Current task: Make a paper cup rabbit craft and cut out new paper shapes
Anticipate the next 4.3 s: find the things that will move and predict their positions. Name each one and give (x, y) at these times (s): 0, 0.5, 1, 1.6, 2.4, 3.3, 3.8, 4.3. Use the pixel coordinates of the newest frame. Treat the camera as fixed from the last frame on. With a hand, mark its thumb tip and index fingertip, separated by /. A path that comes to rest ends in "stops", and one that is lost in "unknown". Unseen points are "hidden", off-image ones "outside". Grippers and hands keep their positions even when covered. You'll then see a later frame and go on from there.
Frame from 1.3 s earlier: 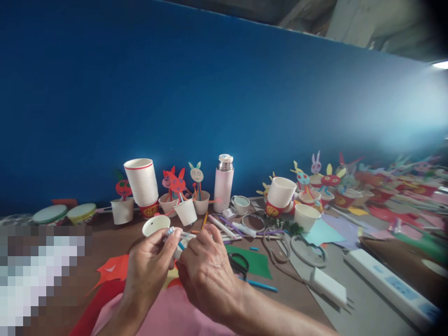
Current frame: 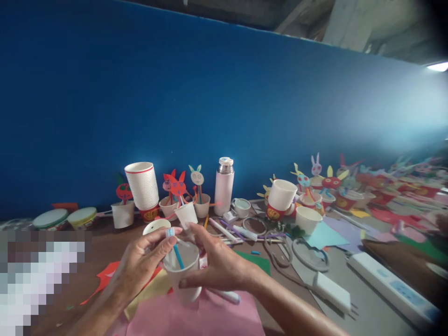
white paper cup with blue and pale straws: (184, 273) (186, 263) (191, 244) (181, 245) (178, 247) (182, 247) (183, 242) (154, 283)
left hand: (176, 238)/(180, 230) (164, 227)/(174, 225) (164, 237)/(178, 224) (185, 250)/(180, 230) (179, 250)/(178, 232) (181, 250)/(179, 234) (140, 228)/(151, 230) (110, 221)/(122, 230)
right hand: (183, 291)/(186, 225) (186, 275)/(190, 220) (191, 254)/(205, 204) (193, 243)/(206, 206) (192, 259)/(190, 236) (192, 260)/(185, 238) (192, 253)/(188, 234) (160, 307)/(165, 257)

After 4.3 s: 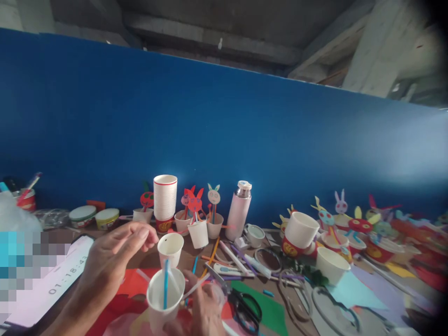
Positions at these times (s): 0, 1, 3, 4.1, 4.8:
white paper cup with blue and pale straws: (165, 300) (171, 281) hidden (143, 243) (148, 246)
left hand: (147, 228)/(152, 238) (162, 238)/(163, 252) unknown
right hand: (168, 330)/(178, 273) (185, 306)/(188, 263) (207, 282)/(201, 264) (206, 284)/(199, 276) (179, 269)/(175, 263)

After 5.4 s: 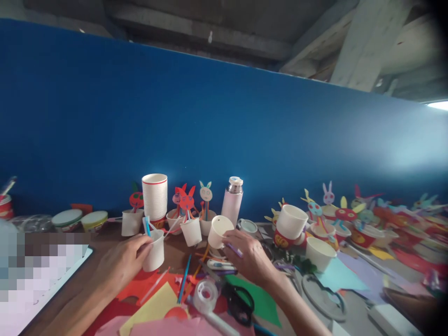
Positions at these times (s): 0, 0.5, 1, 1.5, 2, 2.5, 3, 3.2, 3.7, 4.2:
white paper cup with blue and pale straws: (150, 252) (160, 255) (161, 253) (169, 248) (176, 245) (172, 243) (175, 240) stops
white paper cup with a punched hole: (220, 231) (218, 242) stops
right hand: (227, 248)/(221, 243) (225, 252)/(220, 251) (226, 248)/(221, 247) (218, 258)/(213, 258) (215, 259)/(212, 262) (214, 259)/(212, 263) (214, 262)/(211, 266) (214, 262)/(211, 267) (213, 262)/(211, 267) (202, 312)/(203, 287)

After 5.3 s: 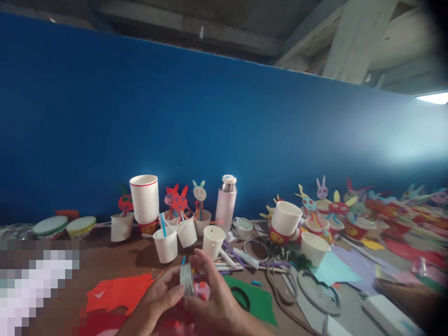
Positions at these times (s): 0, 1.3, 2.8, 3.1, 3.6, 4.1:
roll of clear tape: (187, 280) (185, 288) (164, 264) (153, 254) (164, 261) (172, 261)
pink paper rabbit face with red ears: (202, 290) (202, 290) (202, 290) (202, 290) (192, 294) (205, 292)
left hand: (184, 282)/(194, 265) (184, 281)/(189, 268) (167, 256)/(171, 245) (156, 248)/(160, 237) (167, 254)/(169, 245) (176, 255)/(178, 245)
right hand: (186, 305)/(193, 256) (182, 316)/(185, 270) (197, 281)/(195, 265) (195, 285)/(193, 293) outside (210, 275)/(204, 280)

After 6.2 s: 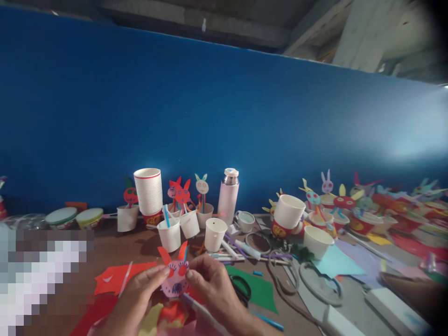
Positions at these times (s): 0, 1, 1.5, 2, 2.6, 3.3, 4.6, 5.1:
white paper cup with blue and pale straws: (169, 234) (169, 234) (169, 234) (169, 234) (169, 234) (170, 235) hidden (204, 282)
pink paper rabbit face with red ears: (175, 278) (181, 275) (181, 275) (180, 279) (183, 275) (185, 271) (207, 235) (205, 237)
right hand: (188, 270)/(188, 274) (191, 269)/(191, 278) (190, 268)/(193, 279) (187, 275)/(187, 281) (189, 271)/(190, 278) (190, 268)/(192, 276) (218, 237)/(216, 240) (215, 240)/(217, 247)

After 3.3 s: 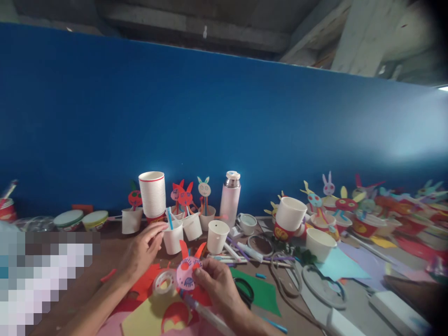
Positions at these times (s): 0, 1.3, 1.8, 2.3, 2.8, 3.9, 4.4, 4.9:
white paper cup with blue and pale straws: (173, 237) hidden (207, 283) (208, 286) (212, 292) (198, 316) stops
pink paper rabbit face with red ears: (188, 273) (209, 236) (208, 239) (205, 244) (205, 245) (192, 259) stops
right hand: (194, 269)/(195, 278) (220, 238)/(218, 241) (217, 242)/(219, 249) (216, 244)/(218, 251) (216, 244)/(216, 250) (203, 258)/(201, 260) (203, 263)/(200, 262) (205, 262)/(204, 262)

